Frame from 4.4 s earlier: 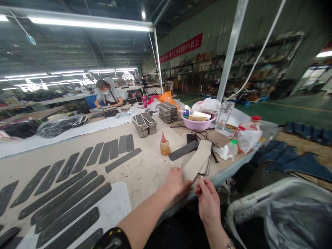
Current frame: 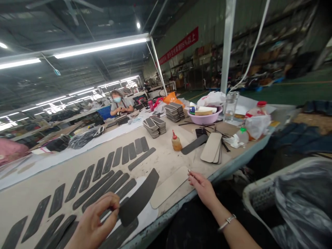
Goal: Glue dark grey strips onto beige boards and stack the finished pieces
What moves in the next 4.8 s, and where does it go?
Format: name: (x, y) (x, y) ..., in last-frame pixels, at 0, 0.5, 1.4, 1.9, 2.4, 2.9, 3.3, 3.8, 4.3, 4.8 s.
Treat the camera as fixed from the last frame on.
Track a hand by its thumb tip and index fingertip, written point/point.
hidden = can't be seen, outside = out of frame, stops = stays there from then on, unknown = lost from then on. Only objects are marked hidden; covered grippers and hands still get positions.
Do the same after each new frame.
dark grey strip: (139, 199) (159, 200) (170, 186) stops
left hand: (118, 210)/(114, 217) (133, 212)/(129, 216) (147, 197)/(148, 201) (148, 198)/(149, 202) (151, 196)/(150, 203) stops
right hand: (191, 176)/(188, 172) (184, 177)/(181, 177) (188, 169)/(190, 171) stops

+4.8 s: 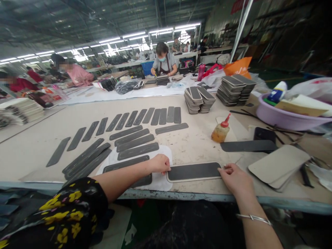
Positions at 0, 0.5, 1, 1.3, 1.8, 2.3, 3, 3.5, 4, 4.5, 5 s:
beige board: (194, 173) (194, 173) (194, 173) (194, 173) (194, 173) (195, 172) (205, 173) (210, 185) (210, 187) (210, 192) (210, 192)
dark grey strip: (194, 172) (194, 172) (194, 172) (194, 173) (192, 172) (194, 170) (201, 170) (206, 181) (205, 184) (206, 188) (206, 189)
left hand: (169, 170)/(168, 173) (170, 169)/(168, 172) (170, 169)/(168, 171) (170, 169)/(167, 170) (168, 168)/(170, 165) (172, 166)/(170, 161) (188, 174)/(183, 171) (190, 180)/(186, 179) unknown
right hand: (220, 169)/(225, 169) (223, 167)/(226, 172) (234, 165)/(231, 161) (189, 183)/(187, 166) (210, 171)/(215, 160) (217, 171)/(222, 159) (228, 168)/(224, 162) (241, 167)/(232, 165) (243, 166)/(231, 165) (240, 168)/(230, 165) (237, 167)/(229, 165)

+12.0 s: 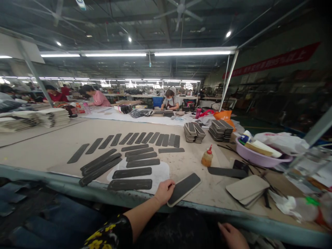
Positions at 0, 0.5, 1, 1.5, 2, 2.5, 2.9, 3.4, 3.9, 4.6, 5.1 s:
beige board: (184, 190) (183, 190) (182, 189) (181, 188) (180, 184) (184, 164) (191, 156) (197, 155) stops
dark grey strip: (184, 189) (183, 189) (182, 189) (181, 187) (180, 183) (185, 163) (192, 156) (198, 154) stops
glue bottle with red nozzle: (207, 158) (207, 158) (207, 158) (207, 158) (207, 158) (207, 158) (207, 158) (208, 157) (210, 159) (228, 176) (228, 176)
left hand: (172, 186)/(176, 186) (172, 185)/(176, 186) (172, 186)/(176, 185) (172, 184)/(175, 183) (174, 176)/(173, 175) (180, 160)/(178, 159) (187, 152)/(186, 153) (208, 164)/(202, 156) (215, 165)/(209, 159) (216, 159)/(212, 161) (215, 165)/(213, 162)

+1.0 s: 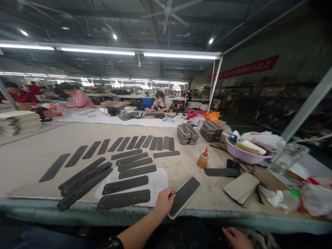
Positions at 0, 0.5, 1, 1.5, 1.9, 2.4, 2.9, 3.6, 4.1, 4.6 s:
beige board: (184, 198) (183, 197) (181, 191) (182, 168) (188, 159) (194, 158) stops
dark grey strip: (184, 197) (183, 196) (181, 191) (183, 167) (188, 159) (195, 157) stops
glue bottle with red nozzle: (203, 160) (203, 160) (203, 160) (203, 160) (203, 160) (204, 159) (207, 161) (225, 178) stops
left hand: (173, 195)/(176, 194) (173, 193)/(176, 192) (174, 184)/(172, 182) (178, 164)/(176, 163) (184, 156)/(182, 156) (205, 167)/(198, 158) (212, 167)/(206, 161) (212, 161)/(208, 163) (211, 166)/(209, 164) (215, 165)/(207, 162)
right hand: (224, 229)/(224, 239) (220, 220)/(219, 225) (220, 190)/(217, 194) (218, 196)/(215, 198) (212, 198)/(209, 199) stops

